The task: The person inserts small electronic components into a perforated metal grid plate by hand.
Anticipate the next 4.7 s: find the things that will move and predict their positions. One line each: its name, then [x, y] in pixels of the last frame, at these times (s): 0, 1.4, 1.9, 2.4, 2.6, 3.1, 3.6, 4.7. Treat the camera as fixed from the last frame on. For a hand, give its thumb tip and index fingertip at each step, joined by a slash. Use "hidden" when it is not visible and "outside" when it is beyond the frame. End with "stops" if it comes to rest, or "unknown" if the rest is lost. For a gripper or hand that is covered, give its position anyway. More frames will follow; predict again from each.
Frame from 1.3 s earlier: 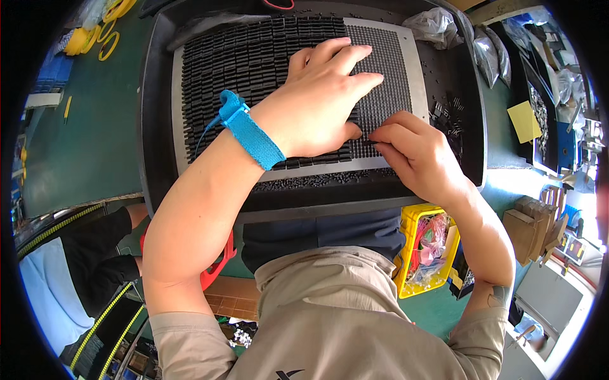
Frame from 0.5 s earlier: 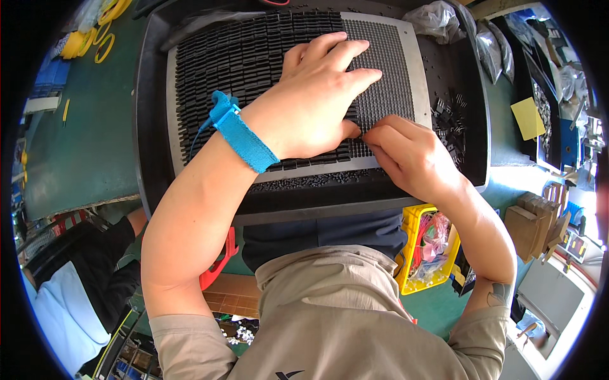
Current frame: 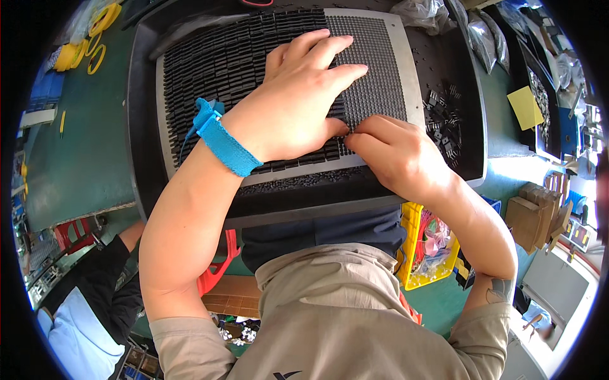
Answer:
small black pinned component: hidden hidden [411, 134] [394, 130] [383, 138] [365, 145] [353, 140] [348, 141]
left hand: [328, 118]/[361, 68] [334, 117]/[356, 66] [334, 131]/[362, 79] [338, 127]/[362, 76] [338, 125]/[362, 74] [337, 124]/[362, 74] [340, 124]/[362, 75] [335, 121]/[363, 72]
right hand: [363, 155]/[360, 147] [436, 106]/[442, 101] [411, 121]/[416, 127] [397, 139]/[388, 116] [393, 144]/[384, 132] [378, 151]/[370, 136] [370, 154]/[362, 142] [360, 154]/[368, 148]

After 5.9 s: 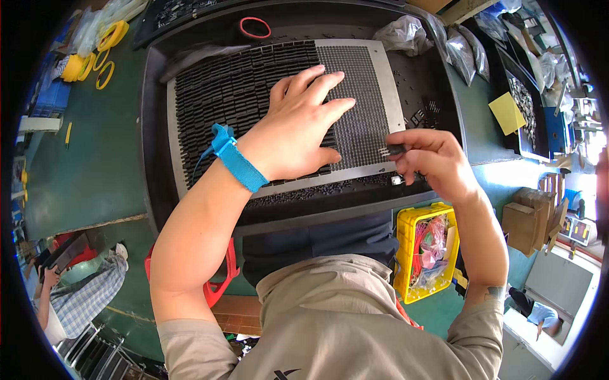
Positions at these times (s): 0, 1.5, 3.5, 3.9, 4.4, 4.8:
small black pinned component: [394, 150] [343, 165] hidden hidden hidden hidden
small black pinned component: hidden hidden hidden hidden [365, 168] [350, 167]
left hand: [329, 153]/[350, 103] [330, 148]/[354, 103] [323, 164]/[347, 109] unknown
right hand: [407, 155]/[387, 141] [361, 176]/[358, 169] [420, 121]/[418, 109] [430, 102]/[425, 95] [375, 174]/[371, 159] [361, 173]/[359, 168]

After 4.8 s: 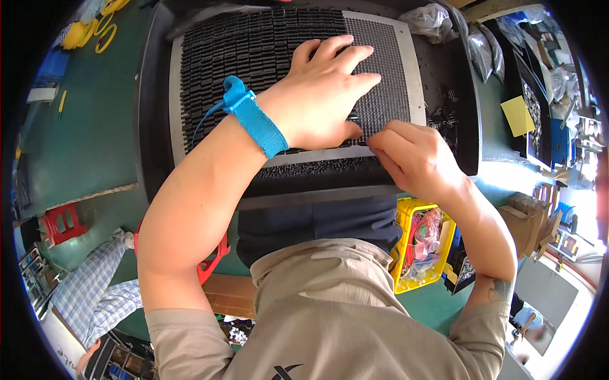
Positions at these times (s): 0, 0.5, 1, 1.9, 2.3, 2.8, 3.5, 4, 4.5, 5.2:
small black pinned component: hidden hidden hidden hidden hidden hidden [455, 111] [425, 81] [352, 10] [346, 13]
left hand: [346, 124]/[373, 76] [349, 125]/[372, 76] [349, 125]/[372, 76] [338, 118]/[374, 77] [293, 44]/[304, 2] [196, 67]/[192, 30] [263, 70]/[274, 29] [299, 69]/[312, 29] [312, 46]/[320, 19] [321, 53]/[325, 20]
right hand: [378, 151]/[378, 146] [375, 150]/[379, 149] [372, 160]/[371, 150] [367, 151]/[379, 145] [395, 133]/[402, 130] [429, 159]/[431, 125] [455, 118]/[454, 106] [427, 84]/[419, 71] [354, 8]/[358, 8] [354, 18]/[350, 9]

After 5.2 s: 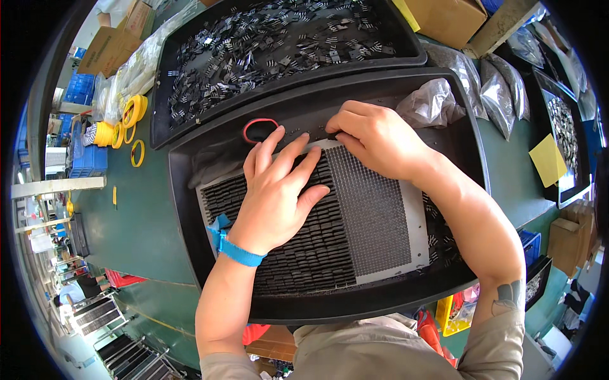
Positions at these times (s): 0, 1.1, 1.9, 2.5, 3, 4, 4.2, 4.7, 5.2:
small black pinned component: [332, 136] [335, 139] [334, 139] [333, 139] [334, 140] [337, 145] stops
left hand: [318, 190]/[315, 151] [317, 186]/[310, 153] [311, 192]/[308, 161] [315, 204]/[309, 171] [316, 205]/[308, 174] [329, 196]/[311, 154] [334, 198]/[314, 155] stops
right hand: [341, 138]/[336, 129] [344, 140]/[338, 131] [349, 143]/[349, 132] [346, 147]/[344, 137] [346, 148]/[346, 137] [352, 151]/[343, 142] stops

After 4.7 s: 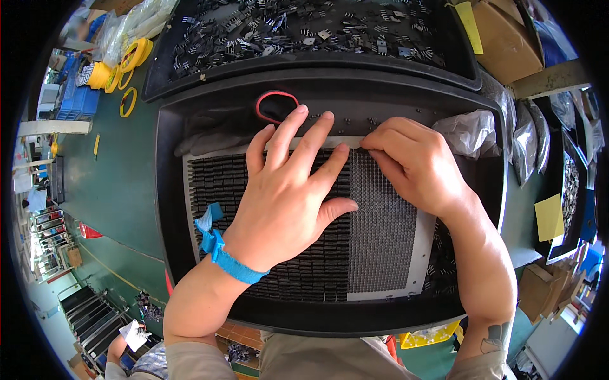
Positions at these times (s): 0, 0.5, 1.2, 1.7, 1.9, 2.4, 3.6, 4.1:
small black pinned component: hidden hidden hidden hidden hidden [460, 213] [377, 152] [368, 151]
left hand: [344, 206]/[339, 153] [344, 206]/[339, 154] [344, 205]/[340, 151] [338, 195]/[339, 149] [339, 189]/[337, 145] [348, 183]/[346, 144] [359, 196]/[359, 145] [360, 197]/[356, 144]
right hand: [378, 158]/[370, 144] [377, 157]/[370, 144] [368, 161]/[364, 151] [440, 133]/[442, 111] [461, 204]/[462, 191] [461, 218]/[467, 209] [386, 159]/[386, 148] [376, 158]/[376, 148]

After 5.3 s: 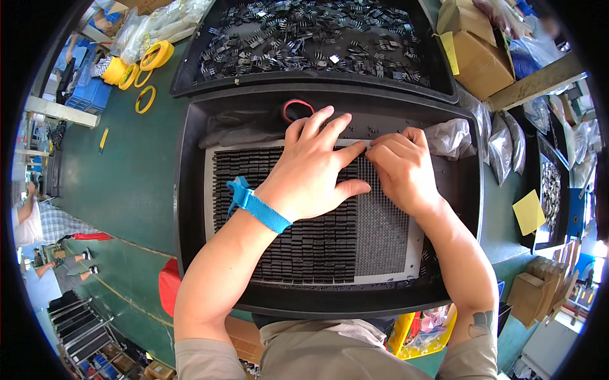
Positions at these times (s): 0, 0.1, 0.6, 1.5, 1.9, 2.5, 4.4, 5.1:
left hand: [360, 189]/[357, 146] [359, 188]/[356, 146] [358, 187]/[355, 145] [355, 180]/[353, 149] [363, 177]/[358, 145] [366, 173]/[361, 141] [356, 176]/[356, 145] [354, 177]/[353, 147]
right hand: [377, 161]/[374, 159] [377, 162]/[373, 159] [373, 162]/[371, 160] [371, 161]/[384, 150] [425, 248]/[434, 228] [431, 250]/[437, 241] [388, 157]/[387, 143] [390, 157]/[390, 143]

